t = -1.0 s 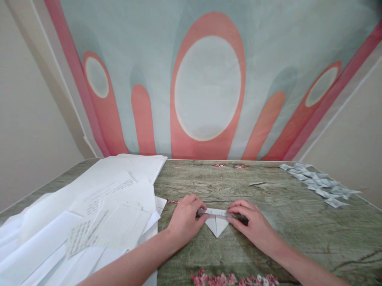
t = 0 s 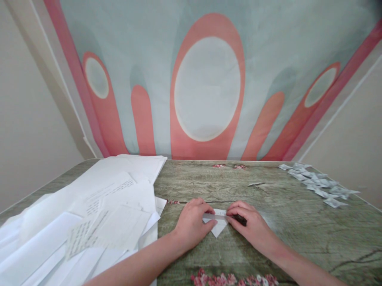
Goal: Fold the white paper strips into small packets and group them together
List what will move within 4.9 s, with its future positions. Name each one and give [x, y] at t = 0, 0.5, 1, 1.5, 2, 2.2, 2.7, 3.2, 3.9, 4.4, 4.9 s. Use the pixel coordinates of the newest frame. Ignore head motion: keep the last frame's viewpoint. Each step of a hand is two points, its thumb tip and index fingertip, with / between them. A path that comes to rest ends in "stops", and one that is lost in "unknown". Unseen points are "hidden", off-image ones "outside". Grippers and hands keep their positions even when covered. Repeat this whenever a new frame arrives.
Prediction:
left hand: [214, 223]/[214, 216] [217, 220]/[215, 216] [217, 221]/[216, 216] [216, 221]/[216, 217] [215, 221]/[215, 218] [214, 221]/[215, 219] [218, 226]/[215, 225] [221, 230]/[220, 219] [221, 231]/[215, 217] [216, 235]/[209, 220] [219, 230]/[213, 210]
right hand: [228, 218]/[227, 220] [230, 219]/[226, 222] [232, 222]/[229, 227] [231, 224]/[226, 228] [228, 229]/[226, 232] [228, 230]/[225, 232] [228, 235]/[221, 229] [231, 231]/[223, 226] [224, 234]/[221, 218] [223, 235]/[222, 219] [222, 232]/[218, 213]

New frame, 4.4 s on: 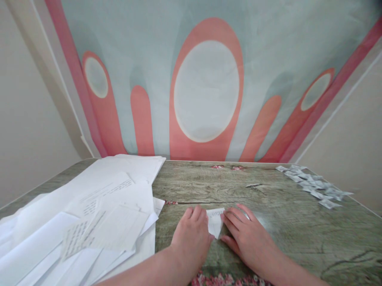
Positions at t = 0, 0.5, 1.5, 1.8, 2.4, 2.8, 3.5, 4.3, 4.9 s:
left hand: [214, 235]/[207, 221] [217, 230]/[212, 211] [217, 231]/[211, 210] [213, 231]/[206, 212] [208, 231]/[198, 218] [206, 225]/[198, 219] [207, 218]/[201, 206] [209, 223]/[202, 209] [211, 233]/[203, 216]
right hand: [221, 235]/[221, 219] [220, 232]/[217, 213] [221, 235]/[216, 213] [222, 235]/[216, 213] [226, 232]/[225, 211] [231, 223]/[226, 213] [229, 214]/[226, 204] [224, 217]/[221, 209] [226, 224]/[229, 220]

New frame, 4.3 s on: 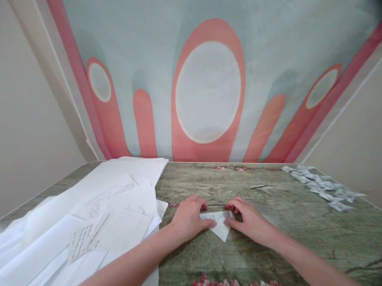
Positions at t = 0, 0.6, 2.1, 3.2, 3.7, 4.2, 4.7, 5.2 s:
small folded white printed paper: [219, 222] [222, 230] [219, 217] [217, 213] [218, 213] stops
left hand: [213, 226]/[206, 212] [215, 237]/[207, 219] [217, 228]/[217, 224] [211, 216]/[211, 211] [212, 217]/[212, 213] [214, 217]/[216, 216] [217, 227]/[218, 223] [217, 228]/[218, 222]
right hand: [229, 220]/[226, 212] [231, 227]/[234, 223] [231, 225]/[229, 226] [229, 214]/[233, 221] [230, 215]/[234, 220] [229, 215]/[232, 219] [229, 215]/[232, 217] [234, 221]/[224, 221]

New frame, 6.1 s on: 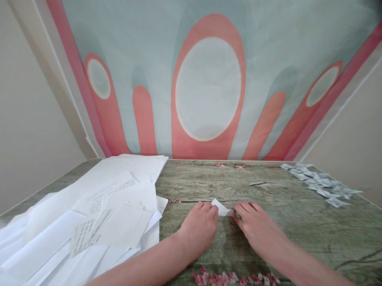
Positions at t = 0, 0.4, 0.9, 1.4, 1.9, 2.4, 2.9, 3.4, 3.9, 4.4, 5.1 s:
small folded white printed paper: [220, 209] [219, 208] [216, 208] [214, 209] [214, 208] [217, 210] [217, 210] [217, 210] [217, 210] [214, 201] [214, 203]
left hand: [215, 225]/[215, 220] [215, 225]/[217, 219] [211, 223]/[211, 220] [203, 222]/[201, 222] [212, 216]/[210, 204] [212, 217]/[209, 208] [213, 218]/[211, 203] [213, 218]/[212, 203] [213, 218]/[213, 211] [211, 205]/[211, 203] [211, 206]/[211, 204]
right hand: [239, 221]/[237, 220] [237, 218]/[229, 217] [228, 220]/[223, 219] [229, 220]/[222, 217] [230, 223]/[220, 219] [227, 216]/[222, 205] [227, 217]/[221, 206] [227, 216]/[221, 206] [230, 217]/[222, 205] [230, 208]/[226, 203] [233, 202]/[232, 206]

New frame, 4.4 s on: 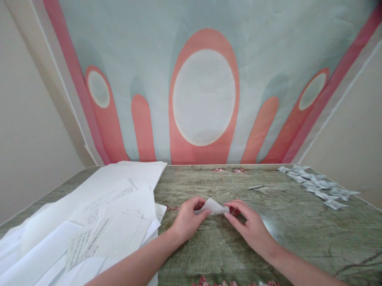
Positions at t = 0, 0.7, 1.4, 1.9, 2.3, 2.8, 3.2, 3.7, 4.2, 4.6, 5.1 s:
small folded white printed paper: [213, 207] [213, 209] [214, 206] [216, 211] [217, 213] [218, 214] [218, 216] [217, 214] [217, 200] stops
left hand: [210, 212]/[210, 209] [210, 212]/[210, 210] [210, 211]/[207, 208] [212, 216]/[215, 217] [216, 218]/[217, 220] [217, 219]/[219, 223] [210, 221]/[220, 220] [213, 217]/[219, 217] [202, 202]/[203, 201] [204, 199]/[204, 203] [204, 197]/[203, 201]
right hand: [229, 214]/[224, 209] [232, 207]/[231, 211] [231, 209]/[231, 209] [230, 211]/[230, 212] [232, 216]/[227, 214] [230, 218]/[225, 215] [229, 219]/[224, 219] [227, 218]/[224, 221] [232, 205]/[230, 206] stops

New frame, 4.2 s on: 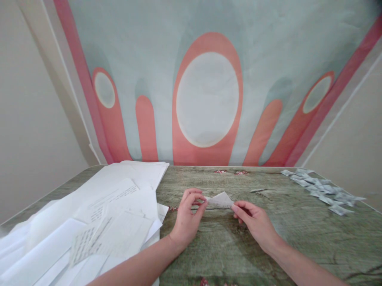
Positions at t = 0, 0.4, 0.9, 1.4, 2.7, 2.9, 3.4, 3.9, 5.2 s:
small folded white printed paper: [220, 202] [220, 202] [219, 201] [219, 201] [221, 218] [220, 215] [219, 213] stops
left hand: [204, 203]/[205, 202] [206, 201]/[206, 204] [206, 198]/[205, 202] [207, 199]/[204, 203] [208, 220]/[213, 215] [208, 220]/[212, 215] [208, 219]/[212, 216] [206, 221]/[212, 216] [204, 219]/[209, 213]
right hand: [234, 207]/[232, 208] [234, 207]/[232, 208] [234, 208]/[231, 210] [233, 210]/[231, 211] [234, 216]/[225, 214] [236, 217]/[225, 214] [219, 240]/[210, 229] [217, 240]/[207, 225] [214, 243]/[208, 226]

